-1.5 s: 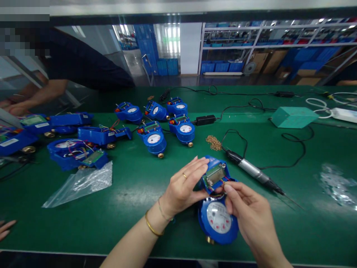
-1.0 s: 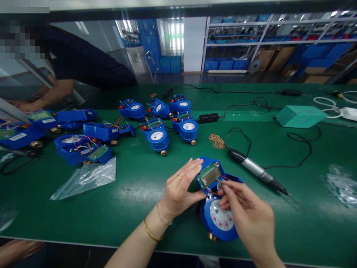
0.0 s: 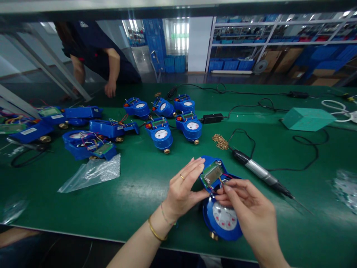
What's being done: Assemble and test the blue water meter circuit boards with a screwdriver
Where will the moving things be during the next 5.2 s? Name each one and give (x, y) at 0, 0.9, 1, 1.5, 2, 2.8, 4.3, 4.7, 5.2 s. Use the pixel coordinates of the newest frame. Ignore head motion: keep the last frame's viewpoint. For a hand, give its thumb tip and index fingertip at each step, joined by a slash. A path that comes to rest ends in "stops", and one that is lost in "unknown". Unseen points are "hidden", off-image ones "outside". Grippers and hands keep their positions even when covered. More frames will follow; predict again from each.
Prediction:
left hand: (212, 187)/(208, 168) (208, 187)/(206, 169) (209, 188)/(206, 169) (210, 190)/(206, 168) (209, 192)/(205, 170) (210, 191)/(201, 169) (211, 192)/(201, 167) (219, 191)/(210, 164) (222, 188)/(211, 165)
right hand: (225, 187)/(226, 186) (221, 189)/(219, 187) (222, 189)/(219, 185) (220, 188)/(220, 180) (223, 185)/(220, 186) (220, 185)/(218, 192) (219, 184)/(216, 189) (220, 184)/(218, 192) (222, 191)/(220, 189)

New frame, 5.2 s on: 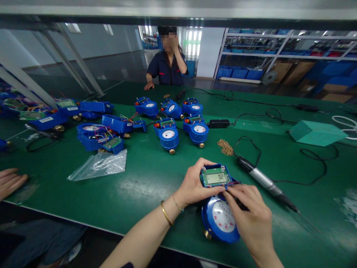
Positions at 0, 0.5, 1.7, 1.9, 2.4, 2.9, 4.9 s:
blue water meter with LCD circuit board: (219, 203) (222, 200) (230, 205) (230, 206) (231, 206) (229, 205) hidden
left hand: (227, 191)/(217, 167) (227, 185)/(215, 164) (242, 208)/(244, 175) stops
right hand: (226, 194)/(224, 192) (230, 193)/(229, 193) (252, 204)/(253, 202) (255, 203)/(255, 209) (260, 196)/(256, 202) (257, 197)/(255, 204) unknown

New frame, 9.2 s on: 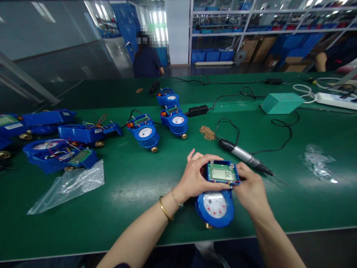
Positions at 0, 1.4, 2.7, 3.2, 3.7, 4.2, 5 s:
blue water meter with LCD circuit board: (217, 192) (219, 193) (220, 193) (221, 193) (222, 193) (222, 193) (224, 199)
left hand: (230, 191)/(222, 162) (228, 194)/(223, 165) (229, 191)/(221, 164) (228, 192)/(220, 164) (228, 191)/(220, 163) (229, 191)/(222, 163) (235, 199)/(224, 167)
right hand: (227, 177)/(229, 183) (230, 185)/(223, 190) (241, 184)/(236, 182) (238, 177)/(236, 182) (243, 184)/(234, 180) (242, 183)/(234, 191) (238, 191)/(238, 195)

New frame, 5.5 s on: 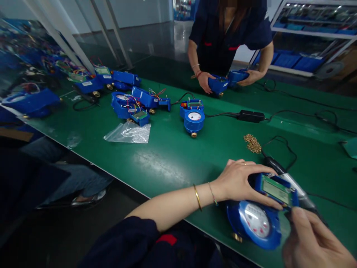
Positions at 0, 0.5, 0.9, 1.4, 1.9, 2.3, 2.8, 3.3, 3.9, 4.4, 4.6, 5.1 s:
left hand: (277, 207)/(278, 178) (277, 207)/(271, 177) (276, 207)/(264, 178) (268, 211)/(269, 178) (258, 207)/(263, 172) (256, 195)/(254, 173) (252, 194)/(256, 174) (246, 184)/(258, 177) (270, 203)/(268, 175) (265, 204)/(271, 178) (264, 205)/(269, 176) (260, 198)/(267, 175)

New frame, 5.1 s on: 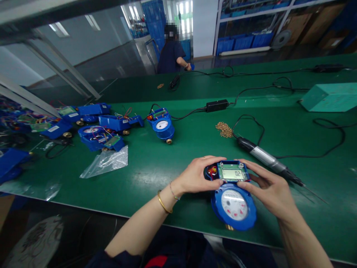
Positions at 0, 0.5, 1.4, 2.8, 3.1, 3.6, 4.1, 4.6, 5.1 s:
left hand: (226, 185)/(230, 161) (226, 187)/(229, 161) (235, 190)/(232, 163) (228, 195)/(233, 162) (226, 183)/(234, 161) (230, 185)/(235, 162) (227, 187)/(235, 164) (230, 188)/(235, 163) (231, 186)/(234, 162)
right hand: (238, 182)/(238, 162) (238, 182)/(238, 162) (238, 181)/(240, 162) (232, 184)/(234, 158) (232, 183)/(234, 160) (232, 183)/(234, 160) (237, 185)/(236, 160) (238, 183)/(237, 161) (261, 183)/(260, 173)

